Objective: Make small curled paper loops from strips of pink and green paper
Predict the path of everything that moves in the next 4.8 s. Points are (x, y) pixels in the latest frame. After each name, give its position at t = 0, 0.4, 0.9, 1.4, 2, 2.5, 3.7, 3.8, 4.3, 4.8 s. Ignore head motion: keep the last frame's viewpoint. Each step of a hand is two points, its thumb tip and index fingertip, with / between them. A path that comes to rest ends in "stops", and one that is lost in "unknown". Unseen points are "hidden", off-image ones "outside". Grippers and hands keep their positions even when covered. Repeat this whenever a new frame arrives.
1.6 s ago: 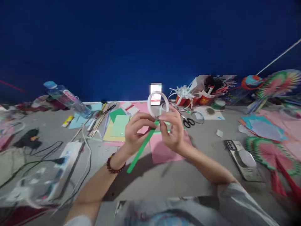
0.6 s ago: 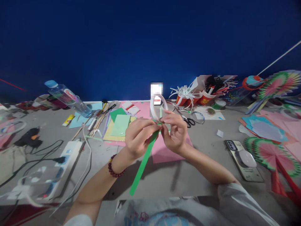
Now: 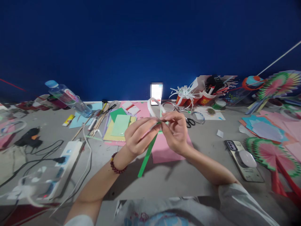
green paper strip: (149, 153) (134, 146) (134, 110) (135, 110) (133, 112) (133, 108) (134, 105) stops
white double-sided tape roll: (157, 110) (160, 114) (162, 115) (160, 115) (163, 112) (158, 116) stops
white earbud case: (247, 159) (247, 159) (247, 159) (247, 159) (247, 159) (247, 159) (254, 160) (255, 163) hidden hidden
left hand: (156, 129)/(163, 130) (156, 123)/(158, 122) (153, 117)/(153, 117) (153, 117)/(154, 119) (151, 117)/(154, 120) (153, 116)/(151, 116) stops
right hand: (163, 124)/(166, 121) (159, 121)/(162, 116) (157, 121)/(158, 112) (157, 119)/(158, 111) (166, 109)/(170, 103) (158, 120)/(154, 121) (243, 154)/(248, 148) (246, 159)/(252, 153) unknown

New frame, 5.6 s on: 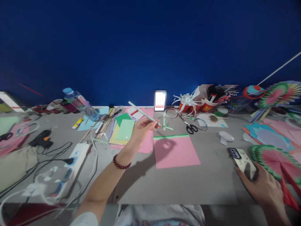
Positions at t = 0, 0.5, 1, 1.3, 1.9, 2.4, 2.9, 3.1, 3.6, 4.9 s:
green paper strip: (144, 113) (145, 113) (143, 116) (141, 127) (150, 149) (155, 140) (158, 137) (161, 132) (164, 129) (164, 127)
left hand: (157, 122)/(158, 123) (158, 122)/(158, 123) (157, 121)/(159, 121) (159, 123)/(161, 121) (163, 132)/(171, 131) (161, 131)/(168, 125) (167, 132)/(170, 134) (167, 133)/(164, 133) (167, 129)/(166, 130) (162, 128)/(160, 130)
right hand: (238, 166)/(251, 160) (238, 164)/(249, 155) (238, 163)/(251, 158) (227, 150)/(228, 144) (168, 126)/(166, 130) (170, 127)/(169, 123) (173, 125)/(171, 120) (172, 128)/(169, 119) (169, 128)/(166, 126) (182, 118)/(184, 119)

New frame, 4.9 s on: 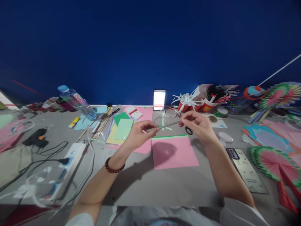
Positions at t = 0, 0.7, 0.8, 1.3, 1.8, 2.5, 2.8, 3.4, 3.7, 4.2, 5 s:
left hand: (160, 129)/(158, 131) (164, 132)/(162, 133) (162, 129)/(160, 130) (164, 129)/(159, 133) (165, 129)/(162, 128) (163, 128)/(161, 128) (163, 128)/(160, 128) (163, 129)/(163, 131) stops
right hand: (181, 119)/(183, 120) (172, 132)/(171, 136) (173, 130)/(172, 136) (172, 136)/(165, 128) (168, 129)/(165, 127) (168, 130)/(164, 128) (169, 129)/(164, 128) (167, 130)/(161, 130) stops

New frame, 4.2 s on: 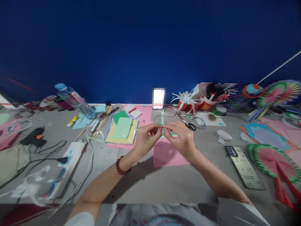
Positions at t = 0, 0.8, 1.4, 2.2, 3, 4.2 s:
green paper strip: (163, 128) (163, 130) (166, 135) (165, 136) (163, 131) (162, 126)
right hand: (167, 128)/(162, 129) (167, 129)/(162, 130) (168, 129)/(162, 129) (167, 130)/(160, 127) (167, 129)/(162, 130) (169, 121)/(170, 124)

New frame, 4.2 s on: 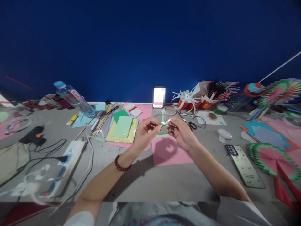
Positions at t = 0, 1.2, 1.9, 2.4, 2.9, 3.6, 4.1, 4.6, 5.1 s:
green paper strip: (162, 124) (142, 110) (142, 111) (143, 113) (145, 113) (155, 128) (154, 132) (157, 133) (161, 129)
white tape backing strip: (168, 121) (219, 99) (184, 97) (184, 97) hidden hidden hidden hidden hidden
left hand: (162, 126)/(160, 128) (132, 110)/(128, 110) (131, 108)/(129, 110) (133, 109)/(130, 112) (135, 110)/(132, 111) (147, 116)/(148, 118) (157, 127)/(157, 128) (160, 130)/(159, 126) (160, 130)/(163, 123)
right hand: (170, 119)/(171, 122) (224, 102)/(225, 102) (185, 100)/(184, 100) (183, 98)/(180, 93) (153, 124)/(152, 123) (161, 127)/(157, 126) (162, 129)/(157, 128) (163, 129)/(158, 126) (168, 119)/(164, 119)

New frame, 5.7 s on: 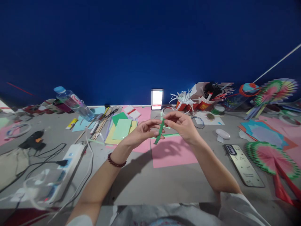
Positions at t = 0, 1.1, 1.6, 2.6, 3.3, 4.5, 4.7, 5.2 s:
green paper strip: (160, 131) (157, 131) (159, 131) (185, 135) (194, 150) (171, 156) stops
pink paper sheet with green edge: (173, 150) (173, 150) (173, 150) (173, 150) (171, 141) stops
left hand: (159, 133)/(163, 123) (156, 130)/(161, 118) (157, 132)/(162, 123) (158, 146)/(161, 145) (158, 162)/(161, 147) (152, 167)/(156, 165) stops
right hand: (164, 121)/(164, 119) (168, 118)/(162, 117) (166, 120)/(161, 119) (181, 122)/(179, 123) (181, 137)/(183, 138) (157, 154)/(158, 155) stops

